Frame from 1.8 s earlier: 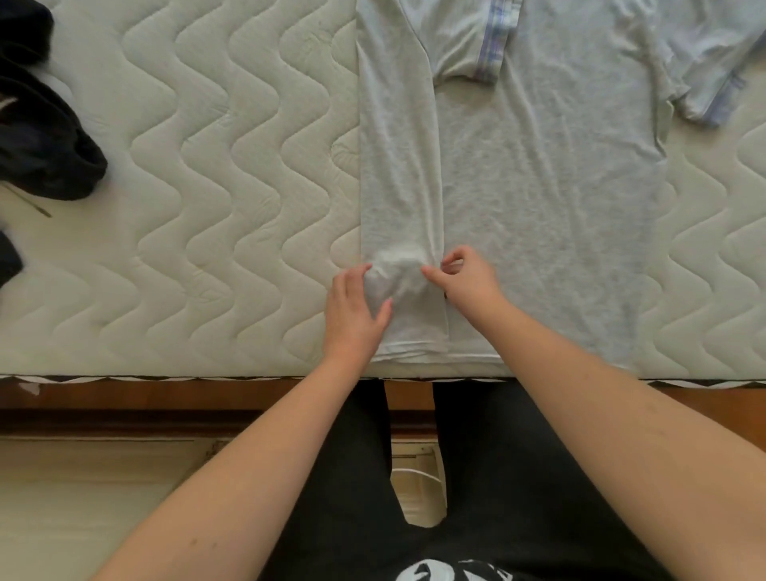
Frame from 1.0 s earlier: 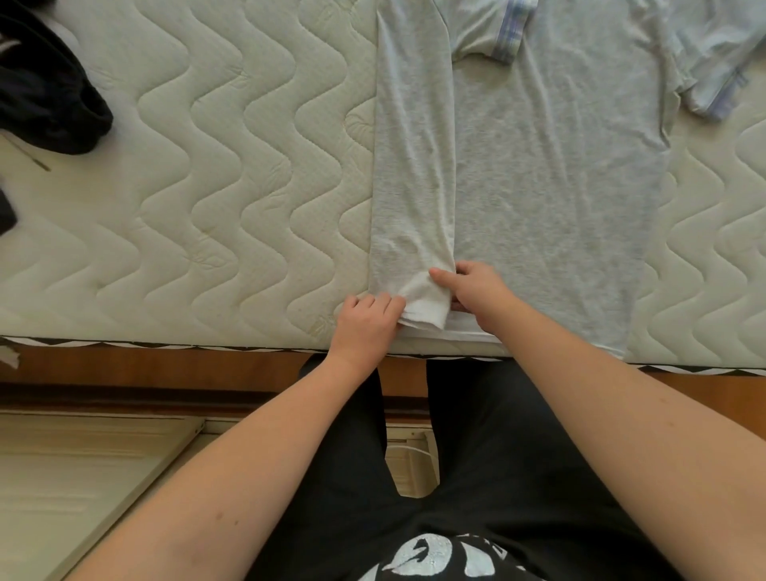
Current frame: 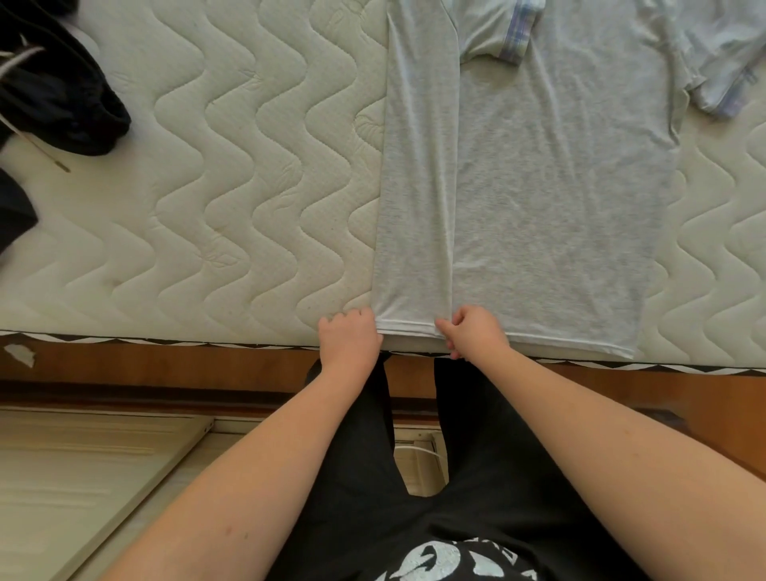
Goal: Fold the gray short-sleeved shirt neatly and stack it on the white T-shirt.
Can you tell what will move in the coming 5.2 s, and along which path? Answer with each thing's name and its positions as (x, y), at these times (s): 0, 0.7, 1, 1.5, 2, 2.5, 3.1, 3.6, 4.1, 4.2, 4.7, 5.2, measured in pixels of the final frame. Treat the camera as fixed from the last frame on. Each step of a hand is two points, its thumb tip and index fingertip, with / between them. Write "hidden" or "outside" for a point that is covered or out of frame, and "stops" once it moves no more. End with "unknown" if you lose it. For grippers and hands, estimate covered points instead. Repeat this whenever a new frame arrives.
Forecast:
gray short-sleeved shirt with plaid trim: (539, 98) (537, 88) (538, 86) (535, 93) (530, 96) (527, 93) (528, 81) (532, 54) (535, 53) (535, 57) (533, 74) (531, 93)
left hand: (374, 326)/(363, 325) (392, 158)/(381, 169) (378, 145)/(375, 153) (396, 44)/(395, 40) outside outside outside outside outside outside outside (419, 1)/outside
right hand: (437, 317)/(449, 329) (448, 159)/(455, 169) (464, 136)/(467, 149) (481, 55)/(482, 65) outside outside outside outside outside (450, 6)/outside (494, 36)/outside (505, 48)/(519, 34)

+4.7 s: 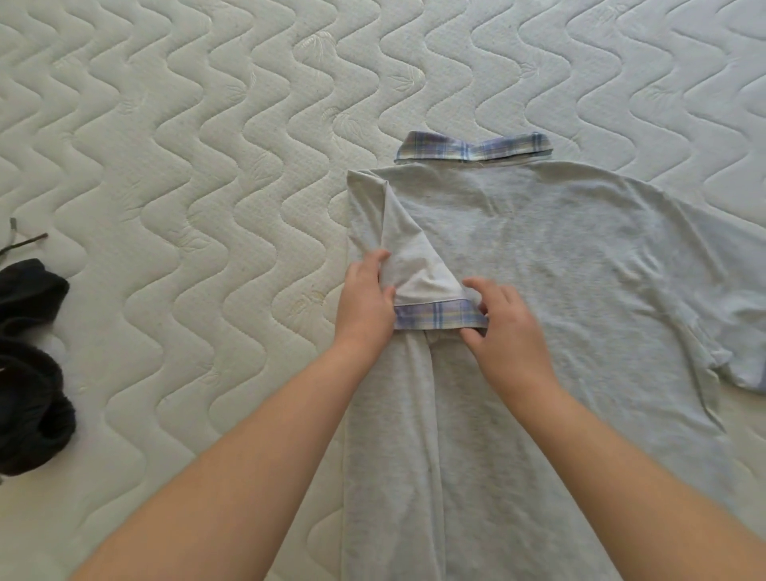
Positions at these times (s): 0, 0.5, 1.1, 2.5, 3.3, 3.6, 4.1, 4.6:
gray short-sleeved shirt with plaid trim: (515, 365) (517, 377) (512, 379) (540, 373) (588, 341) (559, 359) (515, 389) (516, 385)
left hand: (389, 282)/(387, 248) (381, 287)/(392, 267) (417, 242)/(396, 202) (593, 220)/(592, 176) (593, 227)/(587, 180) (561, 156)/(579, 164) (554, 254)/(542, 258) (553, 210)/(505, 210)
right hand: (462, 326)/(463, 280) (477, 333)/(491, 316) (428, 342)/(448, 295) (682, 248)/(715, 212) (633, 254)/(618, 236) (599, 240)/(598, 193) (615, 460)/(658, 388) (636, 513)/(629, 428)

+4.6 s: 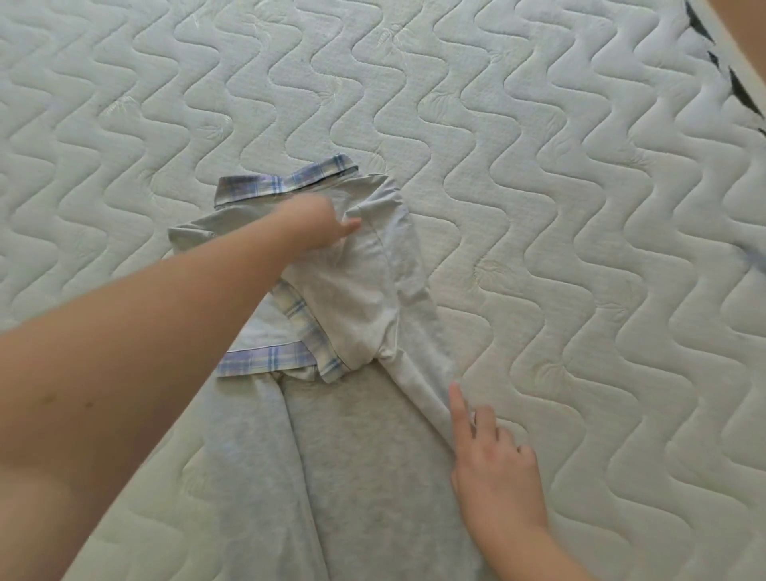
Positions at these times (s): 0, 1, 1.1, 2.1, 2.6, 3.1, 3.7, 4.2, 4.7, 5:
gray short-sleeved shirt with plaid trim: (359, 395) (359, 399) (360, 400) (355, 430) (345, 429) (348, 420) (335, 427) (335, 405) (331, 393) (329, 387)
left hand: (359, 223)/(326, 231) (446, 404)/(423, 451) (451, 414)/(438, 434) (463, 558)/(458, 544) (433, 554)/(420, 539) outside/(427, 578) (393, 465)/(386, 452) (403, 413)/(397, 405) (386, 366)/(370, 345) (373, 349)/(348, 334)
right hand: (482, 482)/(466, 404) (529, 520)/(514, 455) (535, 547)/(522, 481) outside outside outside outside/(511, 575) (440, 454)/(477, 419) (431, 388)/(462, 371) (419, 348)/(449, 335)

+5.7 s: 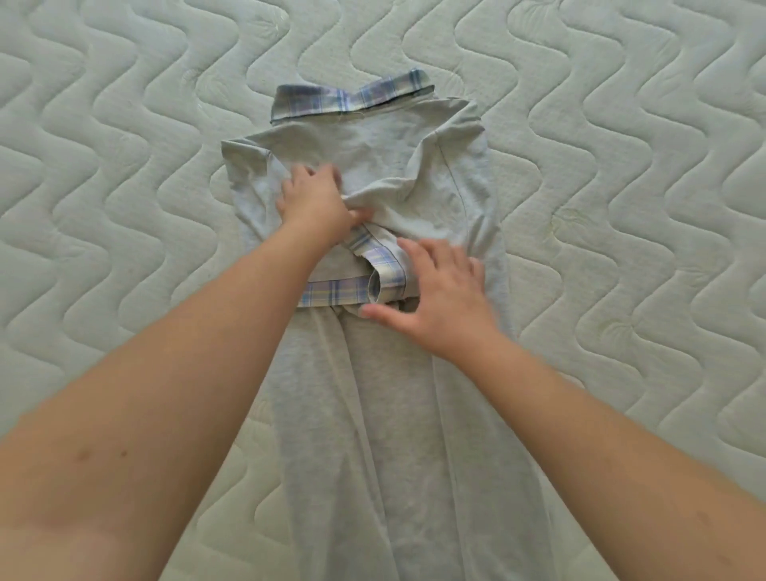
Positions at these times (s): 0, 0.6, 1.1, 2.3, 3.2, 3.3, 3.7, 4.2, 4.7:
left hand: (373, 204)/(340, 184) (339, 199)/(321, 208) (334, 199)/(318, 189) (387, 266)/(363, 243) (409, 224)/(389, 210) (424, 197)/(398, 183) (440, 132)/(438, 133) (446, 123)/(436, 124) (460, 128)/(448, 125)
right hand: (367, 299)/(400, 244) (397, 275)/(402, 249) (418, 175)/(433, 125) (417, 209)/(428, 214) (455, 185)/(456, 194) (462, 161)/(472, 147) (469, 131)/(477, 141) (466, 113)/(476, 146) (496, 120)/(478, 136)

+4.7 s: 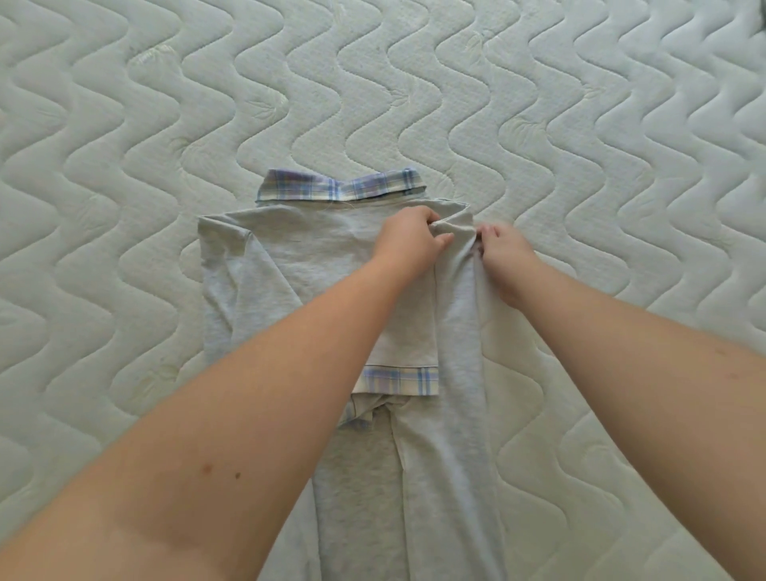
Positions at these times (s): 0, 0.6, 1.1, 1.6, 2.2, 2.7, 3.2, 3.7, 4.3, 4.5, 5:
gray short-sleeved shirt with plaid trim: (353, 429) (349, 424) (357, 422) (353, 429) (351, 442) (353, 452) (357, 495) (352, 478) (335, 511) (330, 524) (344, 474)
left hand: (450, 230)/(438, 223) (471, 219)/(467, 215) (402, 339)/(402, 362) outside outside outside outside outside outside outside outside
right hand: (485, 224)/(466, 235) (495, 226)/(484, 222) (470, 240)/(488, 241) (486, 458)/(497, 464) outside outside outside outside outside outside outside

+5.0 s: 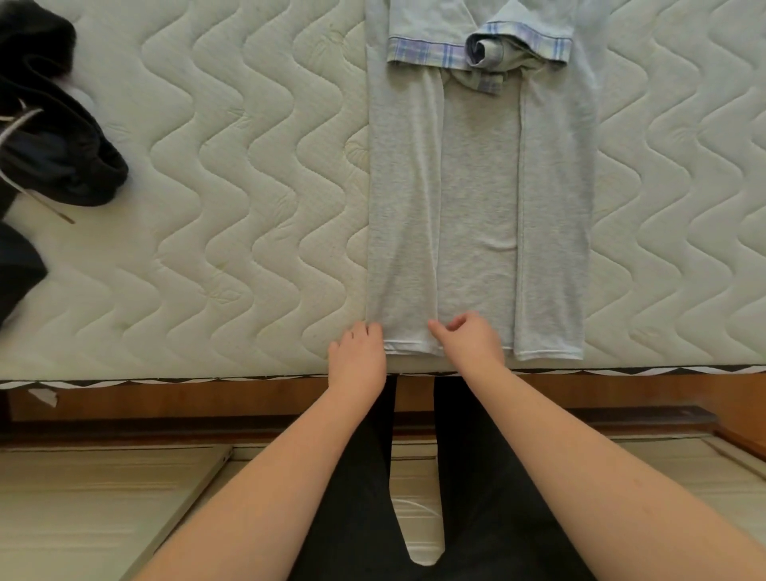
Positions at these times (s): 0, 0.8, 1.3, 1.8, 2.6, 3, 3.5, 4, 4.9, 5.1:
gray short-sleeved shirt with plaid trim: (482, 108) (483, 102) (486, 102) (485, 104) (483, 111) (483, 111) (491, 104) (512, 108) (598, 275) (602, 291)
left hand: (370, 354)/(374, 331) (378, 185)/(370, 190) (368, 118)/(372, 124) (378, 152)/(391, 159) (387, 263)/(400, 275) (395, 320)/(388, 315) (387, 341)/(375, 314) (386, 355)/(397, 332) (421, 476)/(444, 431) (427, 467)/(434, 431)
right hand: (433, 316)/(448, 329) (429, 186)/(440, 182) (431, 135)/(446, 139) (418, 197)/(423, 195) (391, 315)/(385, 310) (439, 326)/(450, 322) (565, 334)/(579, 332) (625, 357)/(615, 325) outside outside

